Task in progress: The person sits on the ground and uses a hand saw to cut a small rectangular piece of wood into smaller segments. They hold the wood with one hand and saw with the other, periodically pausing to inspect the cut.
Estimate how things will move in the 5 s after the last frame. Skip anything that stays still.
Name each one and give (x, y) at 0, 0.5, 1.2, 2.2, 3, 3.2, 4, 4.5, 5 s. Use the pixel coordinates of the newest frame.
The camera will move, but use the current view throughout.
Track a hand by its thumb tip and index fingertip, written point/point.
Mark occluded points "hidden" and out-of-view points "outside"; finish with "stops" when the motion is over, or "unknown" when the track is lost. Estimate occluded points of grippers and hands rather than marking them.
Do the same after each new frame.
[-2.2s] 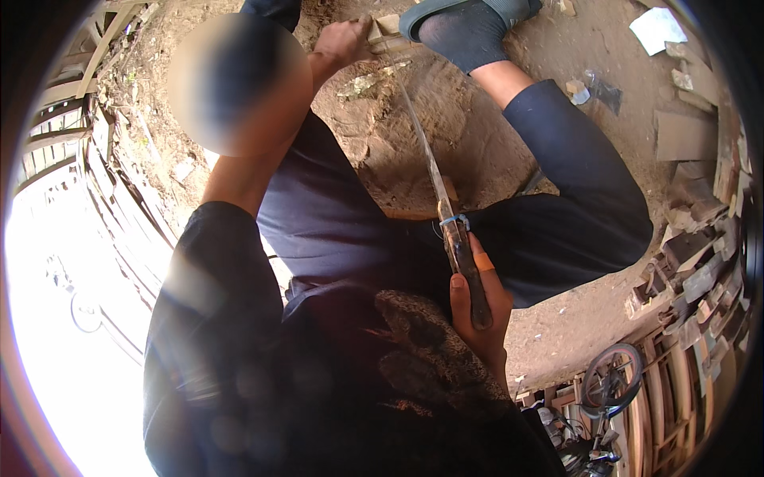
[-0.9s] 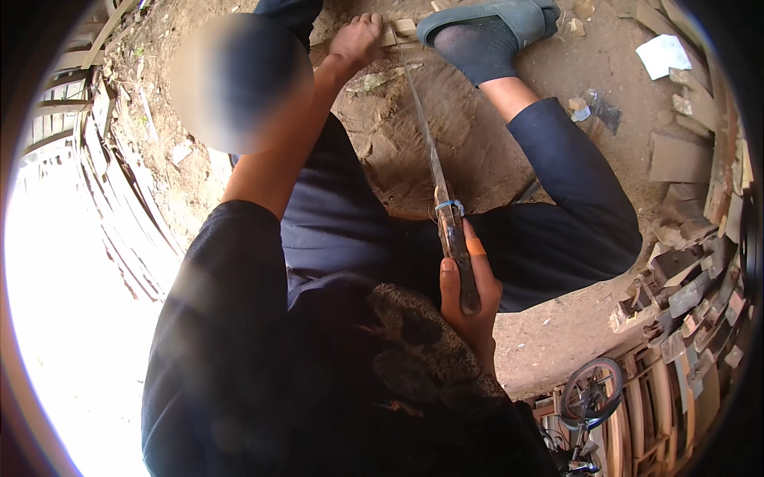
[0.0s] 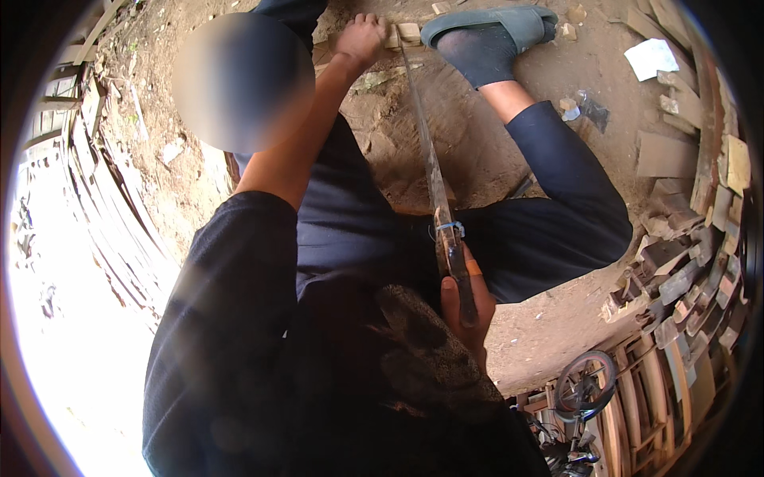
hand saw: (439, 203) (441, 196) (439, 185) (454, 200) (446, 192) (449, 195) (460, 215) (467, 206) (452, 185)
right hand: (448, 277)/(467, 243) (447, 262)/(463, 225) (447, 259)/(463, 221) (458, 269)/(473, 235) (451, 264)/(466, 230) (455, 264)/(472, 227) (464, 270)/(479, 234) (476, 274)/(488, 236) (459, 255)/(472, 215)

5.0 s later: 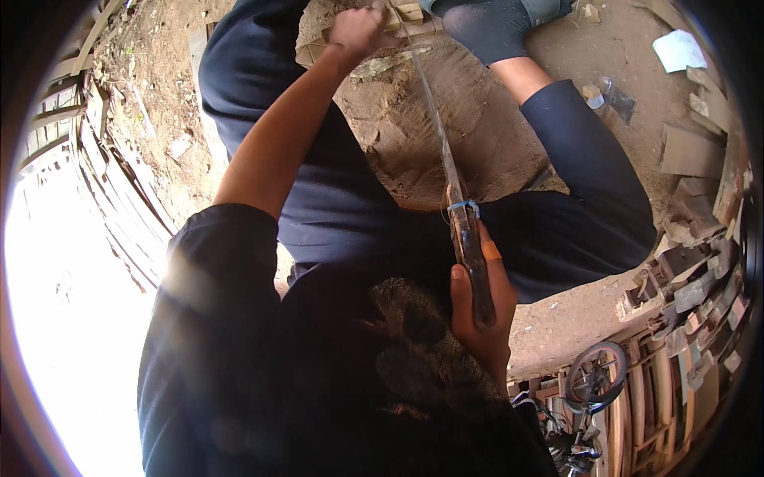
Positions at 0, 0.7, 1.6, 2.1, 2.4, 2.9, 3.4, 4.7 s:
hand saw: (455, 191) (417, 157) (422, 126) (439, 132) (429, 127) (441, 162) (438, 163) (451, 178)
left hand: (391, 35)/(371, 15) (383, 38)/(375, 11) (381, 26)/(372, 1) (386, 23)/outside (392, 24)/outside (390, 20)/outside (388, 21)/outside (399, 28)/(378, 2)
right hand: (460, 266)/(476, 223) (410, 226)/(432, 183) (408, 211)/(436, 163) (433, 208)/(457, 162) (424, 200)/(448, 160) (438, 239)/(463, 194) (438, 236)/(458, 198) (448, 254)/(469, 215)

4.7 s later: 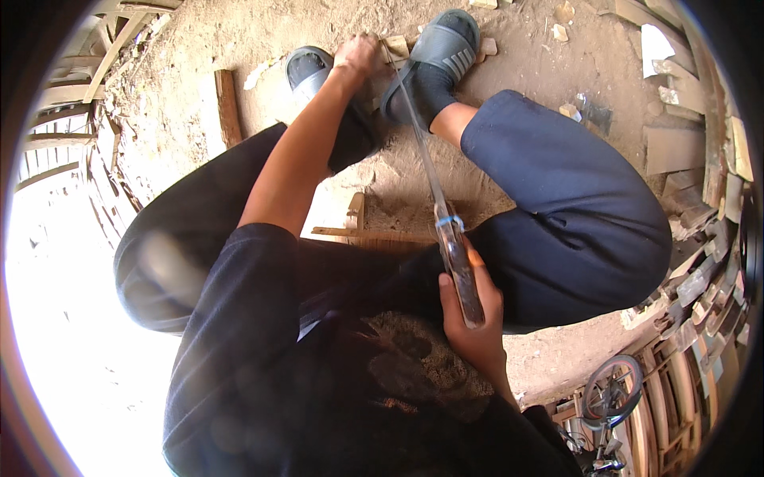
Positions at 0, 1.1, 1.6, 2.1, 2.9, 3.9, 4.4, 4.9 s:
hand saw: (439, 205) (424, 161) (442, 212) (420, 164) (431, 202) (435, 211) (427, 168) (445, 229)
left hand: (388, 71)/(368, 47) (375, 55)/(368, 39) (376, 60)/(368, 41) (377, 70)/(368, 36) (374, 71)/(365, 42) (370, 65)/(358, 35) stops
right hand: (441, 273)/(458, 236) (435, 235)/(443, 212) (442, 269)/(453, 236) (428, 240)/(438, 215) (436, 260)/(447, 232) (436, 266)/(451, 235) (433, 239)/(445, 210) (443, 275)/(456, 241)

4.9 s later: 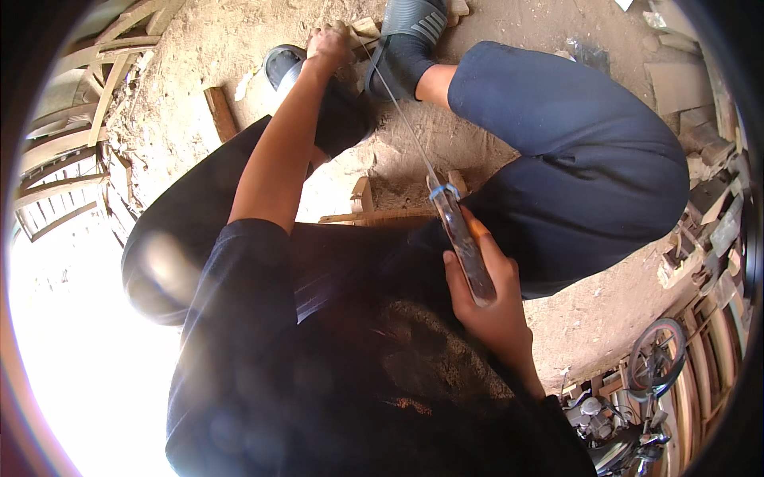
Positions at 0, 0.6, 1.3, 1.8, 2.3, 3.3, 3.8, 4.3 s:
hand saw: (434, 181) (428, 127) (420, 163) (433, 148) (418, 137) (420, 130) (445, 151) (434, 109)
right hand: (440, 232)/(450, 193) (444, 191)/(448, 162) (449, 239)/(458, 190) (444, 223)/(454, 180) (437, 208)/(443, 175) (438, 201)/(447, 164) (460, 205)/(465, 172) (469, 176)/(469, 138)

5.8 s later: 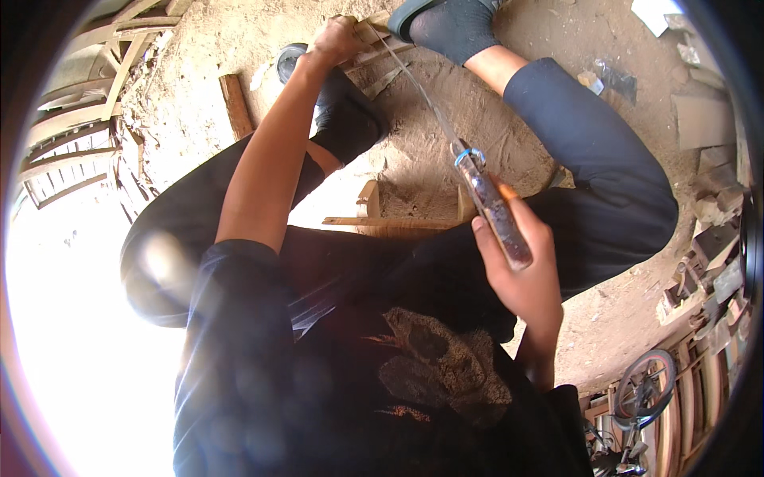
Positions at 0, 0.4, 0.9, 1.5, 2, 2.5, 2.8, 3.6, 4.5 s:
hand saw: (460, 148) (444, 186) (446, 166) (450, 188) (444, 167) (444, 157) (450, 177) (446, 175) (432, 125)
left hand: (363, 38)/(359, 32) (381, 44)/(361, 23) (380, 37)/(357, 22) (378, 39)/(357, 25) (371, 41)/(359, 23) (361, 38)/(349, 24) (365, 39)/(348, 26) stops
right hand: (478, 213)/(490, 177) (454, 260)/(475, 203) (463, 236)/(480, 182) (457, 243)/(473, 187) (457, 241)/(474, 187) (450, 235)/(464, 184) (451, 247)/(469, 196) (453, 247)/(468, 197) (445, 198)/(460, 146)

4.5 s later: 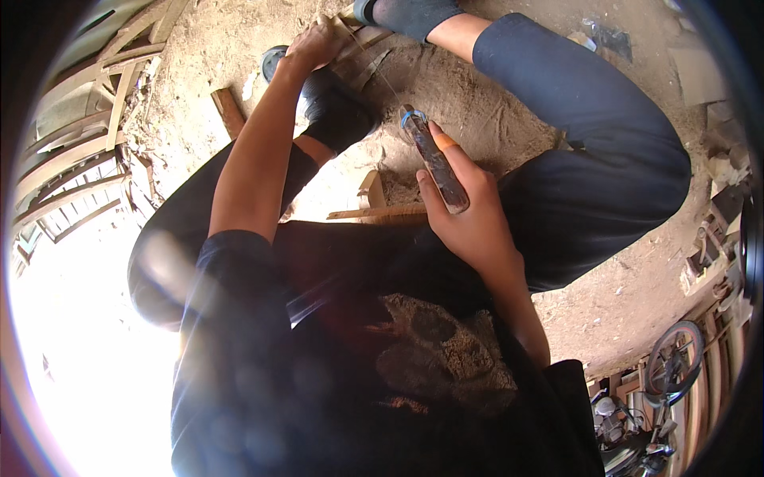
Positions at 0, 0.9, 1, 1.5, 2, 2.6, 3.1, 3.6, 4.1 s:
hand saw: (407, 113) (400, 128) (405, 119) (408, 134) (415, 114) (415, 114) (416, 111) (417, 119) (406, 119)
small pale wood block with saw cuts: (338, 26) (340, 26) (349, 25) (347, 23) (324, 19) outside hidden (234, 7) (240, 46)
left hand: (348, 42)/(324, 24) (343, 37)/(333, 18) (354, 40)/(341, 27) (351, 41)/(336, 19) (344, 24)/(321, 13) unknown
right hand: (432, 185)/(440, 129) (431, 189)/(434, 141) (434, 194)/(440, 146) (437, 202)/(441, 156) (443, 171)/(446, 142) (435, 162)/(438, 135) (431, 160)/(436, 131) (445, 169)/(447, 132) (417, 189)/(420, 133)

